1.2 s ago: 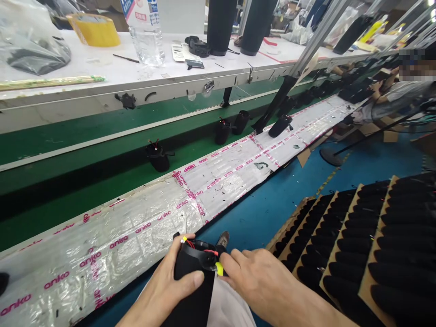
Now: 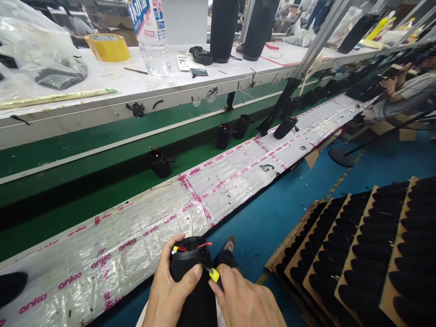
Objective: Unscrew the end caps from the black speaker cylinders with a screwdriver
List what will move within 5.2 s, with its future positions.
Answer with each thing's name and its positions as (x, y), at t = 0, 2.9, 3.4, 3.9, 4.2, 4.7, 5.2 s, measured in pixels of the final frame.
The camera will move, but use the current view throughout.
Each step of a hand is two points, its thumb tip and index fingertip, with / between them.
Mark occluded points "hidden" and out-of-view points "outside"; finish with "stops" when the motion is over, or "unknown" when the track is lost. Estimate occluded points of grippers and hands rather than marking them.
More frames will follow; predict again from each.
black speaker cylinder: (192, 282) (214, 168) stops
black speaker cylinder: (159, 163) (165, 214) (176, 237) (192, 269) (195, 277) (205, 273) (205, 273)
yellow-handled screwdriver: (215, 275) hidden hidden hidden (228, 277) (231, 277) (232, 279)
left hand: (200, 259)/(183, 236) (169, 201)/(177, 199) unknown

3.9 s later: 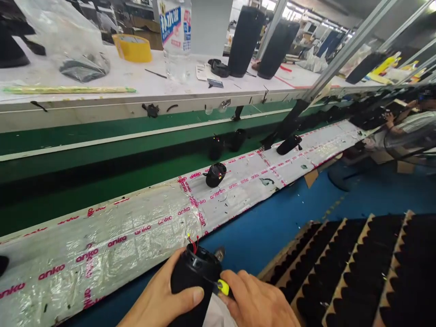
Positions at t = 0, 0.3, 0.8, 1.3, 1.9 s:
black speaker cylinder: (193, 283) (193, 292) (199, 292) stops
left hand: (202, 285)/(200, 249) (205, 295)/(201, 255) (206, 297)/(202, 259) (208, 293)/(201, 263) (205, 296)/(196, 262)

